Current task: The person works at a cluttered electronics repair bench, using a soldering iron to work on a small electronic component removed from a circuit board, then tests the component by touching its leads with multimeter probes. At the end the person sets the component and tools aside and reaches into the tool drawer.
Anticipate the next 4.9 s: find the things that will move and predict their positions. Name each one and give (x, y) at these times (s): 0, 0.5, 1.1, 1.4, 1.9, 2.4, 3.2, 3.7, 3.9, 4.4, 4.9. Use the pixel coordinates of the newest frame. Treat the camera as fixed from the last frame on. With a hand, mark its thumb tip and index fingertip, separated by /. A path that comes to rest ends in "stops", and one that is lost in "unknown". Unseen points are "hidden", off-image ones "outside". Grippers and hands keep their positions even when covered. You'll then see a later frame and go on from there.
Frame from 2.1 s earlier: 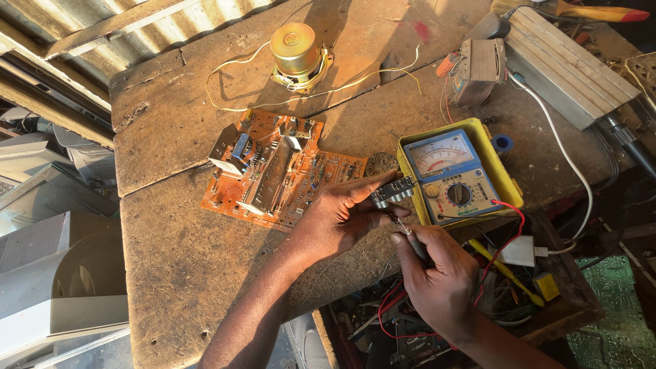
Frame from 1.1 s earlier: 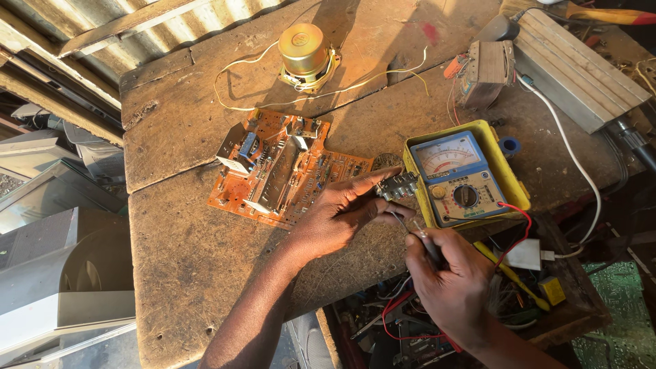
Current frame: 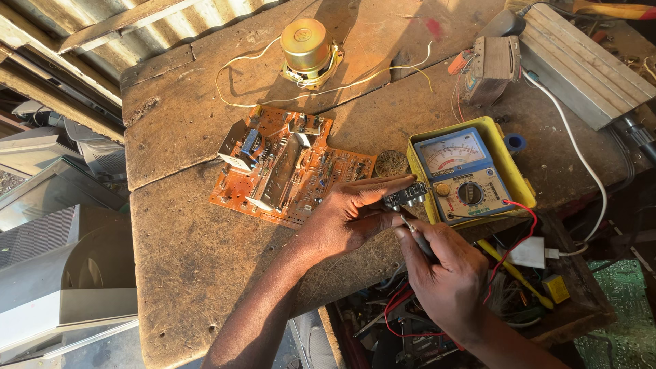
black-handled test probe: (420, 240) (421, 225) (419, 225) (419, 225) (422, 228) (438, 230) (416, 243) (408, 242) (436, 252) (421, 264) (428, 256)
left hand: (399, 222)/(415, 180) (397, 208)/(414, 187) (390, 203)/(413, 190) (384, 197)/(412, 191) (385, 199)/(414, 191) (396, 208)/(416, 189) (390, 206)/(415, 193) (390, 207)/(413, 196) (389, 205)/(416, 195) (401, 227)/(417, 186) (396, 226)/(418, 184)
right hand: (403, 231)/(412, 221) (413, 230)/(418, 204) (410, 232)/(412, 210) (410, 233)/(411, 211) (416, 232)/(419, 209) (426, 233)/(431, 215) (417, 233)/(411, 206) (419, 235)/(409, 208) (424, 233)/(427, 212) (399, 243)/(411, 228) (404, 236)/(412, 226)

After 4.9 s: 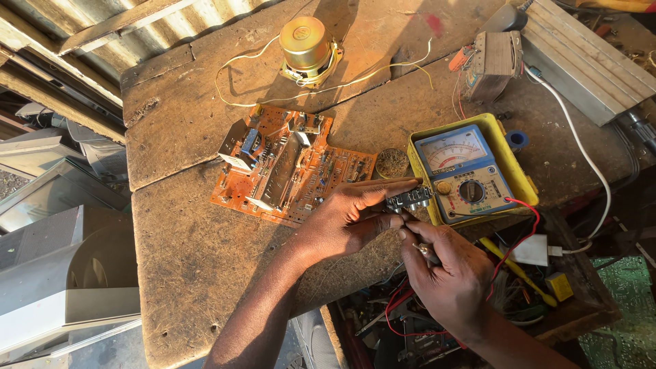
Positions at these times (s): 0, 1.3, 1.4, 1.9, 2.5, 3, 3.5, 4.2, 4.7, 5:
black-handled test probe: (428, 253) (446, 251) (444, 251) (433, 258) (429, 232) (425, 228) (424, 229) (423, 229) (431, 228) (430, 230)
left hand: (396, 224)/(419, 182) (401, 219)/(418, 181) (401, 223)/(417, 183) (406, 222)/(413, 188) (406, 222)/(413, 193) stops
right hand: (405, 234)/(412, 224) (420, 230)/(429, 226) (419, 230)/(427, 224) (407, 239)/(426, 223) (418, 232)/(424, 211) (417, 230)/(424, 210) (418, 230)/(423, 210) (417, 232)/(422, 211) (422, 230)/(427, 209) (425, 231)/(432, 215)

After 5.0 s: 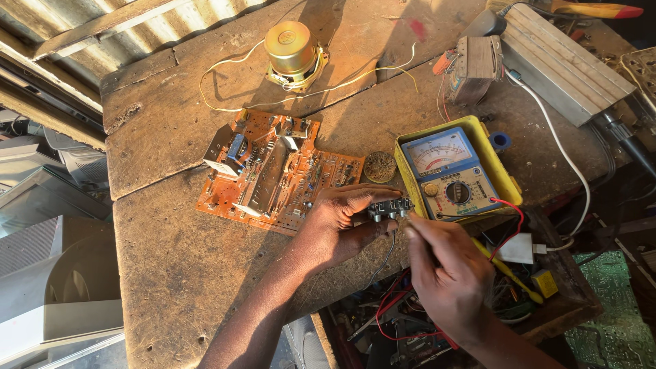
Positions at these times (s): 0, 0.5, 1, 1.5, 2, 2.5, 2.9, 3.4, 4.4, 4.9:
black-handled test probe: (417, 231) (422, 248) (425, 233) (425, 244) (418, 227) (416, 229) (424, 252) (429, 245) hidden hidden
left hand: (388, 220)/(398, 197) (393, 228)/(401, 193) (394, 230)/(402, 191) (391, 224)/(398, 190) (393, 228)/(402, 195) (389, 229)/(402, 196) (393, 226)/(399, 190) (392, 225)/(401, 184) unknown
right hand: (412, 232)/(419, 216) (396, 238)/(403, 230) (401, 233)/(390, 231) (393, 245)/(406, 222) (410, 230)/(413, 208) (410, 232)/(412, 212) (386, 249)/(408, 229) (408, 230)/(416, 216) unknown

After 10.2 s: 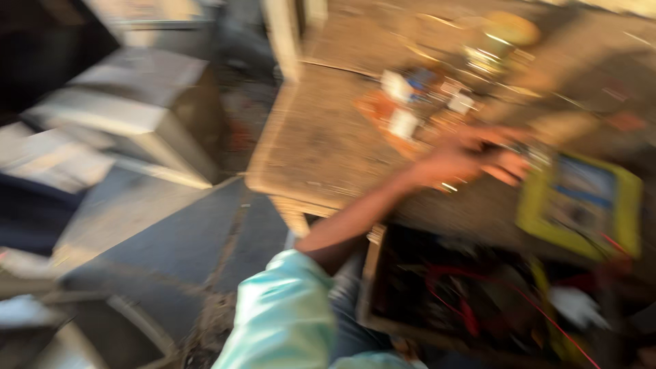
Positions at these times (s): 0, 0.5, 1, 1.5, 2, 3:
small black electronic component: (528, 154) (423, 231) (421, 289) hidden hidden outside
analog multimeter in yellow case: (580, 209) (580, 209) (579, 200) outside outside outside
left hand: (514, 152)/(537, 135) (420, 238)/(412, 209) (416, 304)/(413, 273) (426, 310)/(434, 282) outside outside

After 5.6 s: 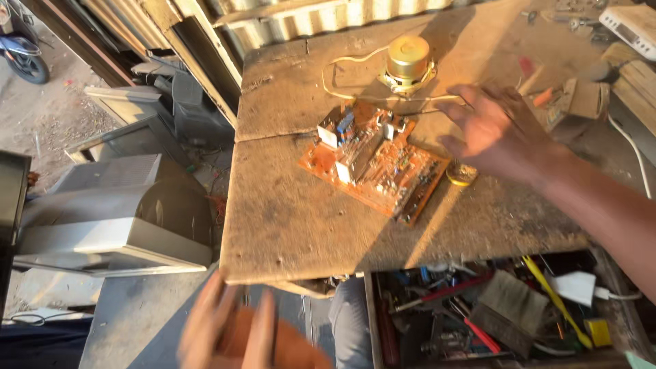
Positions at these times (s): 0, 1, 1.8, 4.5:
gold speaker with yellow wire: (409, 64) (481, 24) (514, 33) hidden
right hand: (445, 141)/(442, 102) (455, 32)/(482, 2) (389, 142)/(375, 138) outside

